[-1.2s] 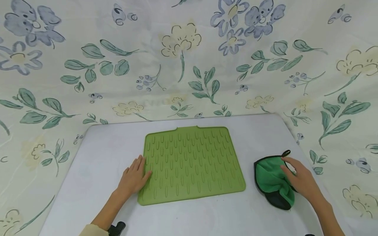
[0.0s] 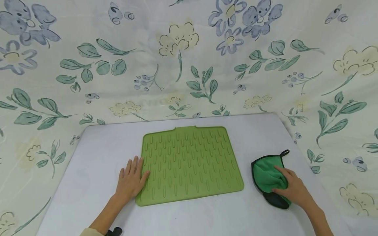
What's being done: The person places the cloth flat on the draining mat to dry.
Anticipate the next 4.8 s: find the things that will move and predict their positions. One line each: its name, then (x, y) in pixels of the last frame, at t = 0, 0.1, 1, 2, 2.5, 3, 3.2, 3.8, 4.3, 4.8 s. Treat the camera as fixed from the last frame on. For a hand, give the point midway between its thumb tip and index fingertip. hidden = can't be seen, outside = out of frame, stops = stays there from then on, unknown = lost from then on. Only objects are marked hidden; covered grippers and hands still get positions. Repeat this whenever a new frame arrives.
green cloth with black trim: (272, 179) (272, 179) (266, 173) (239, 154) (224, 147) (208, 143) (204, 144) (197, 149) (195, 152) (195, 152)
right hand: (262, 177) (262, 177) (260, 170) (234, 152) (219, 146) (202, 141) (199, 142) (191, 147) (187, 150) (185, 152)

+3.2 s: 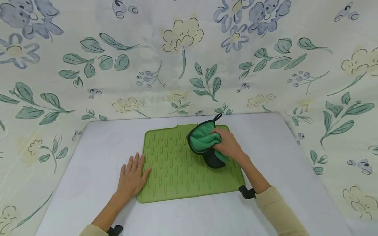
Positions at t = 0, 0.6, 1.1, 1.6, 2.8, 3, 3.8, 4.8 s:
green cloth with black trim: (207, 142) (199, 147) (197, 150) stops
right hand: (201, 140) (193, 145) (189, 148) (187, 150) (185, 147) (186, 145) (202, 136) (202, 135)

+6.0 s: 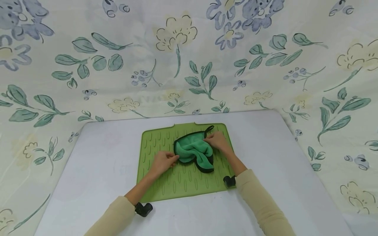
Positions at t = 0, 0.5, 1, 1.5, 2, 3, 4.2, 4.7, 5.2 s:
green cloth with black trim: (194, 149) (193, 149) (191, 151) (191, 151) (190, 152) (190, 149) (192, 143) stops
left hand: (169, 158) (167, 156) (159, 152) (157, 148) (159, 157) (153, 149) (152, 131) (153, 130) (154, 136)
right hand: (195, 142) (197, 142) (200, 138) (203, 137) (199, 140) (205, 137) (211, 135) stops

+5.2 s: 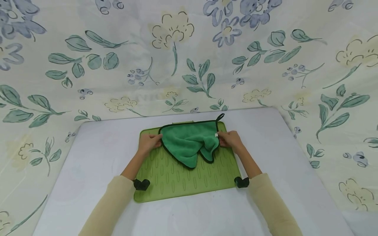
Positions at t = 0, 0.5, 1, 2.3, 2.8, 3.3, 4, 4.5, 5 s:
green cloth with black trim: (190, 141) (190, 141) (190, 141) (190, 140) (190, 141) (191, 143) (191, 143) (190, 151) (191, 152)
left hand: (152, 135) (157, 149) (170, 160) (161, 154) (150, 154) (154, 162) (150, 161) (147, 166) (145, 168)
right hand: (208, 135) (208, 141) (202, 151) (208, 147) (215, 149) (212, 159) (216, 156) (218, 167) (219, 169)

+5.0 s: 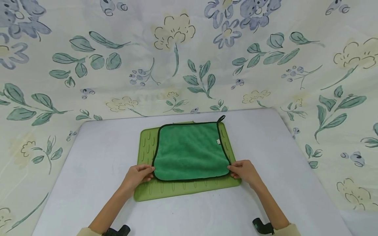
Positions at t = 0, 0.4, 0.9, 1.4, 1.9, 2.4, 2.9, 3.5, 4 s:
left hand: (146, 168) (145, 169) (145, 173) (145, 170) (145, 148) (146, 133) stops
right hand: (219, 168) (219, 170) (219, 171) (219, 168) (218, 146) (212, 130) (209, 129) (208, 128) (208, 131)

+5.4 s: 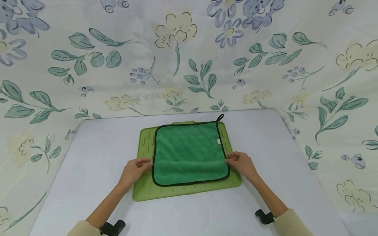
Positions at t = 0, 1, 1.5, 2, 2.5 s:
left hand: (143, 160) (145, 172) (144, 172) (143, 177) unknown
right hand: (216, 158) (217, 168) (218, 170) (219, 177) unknown

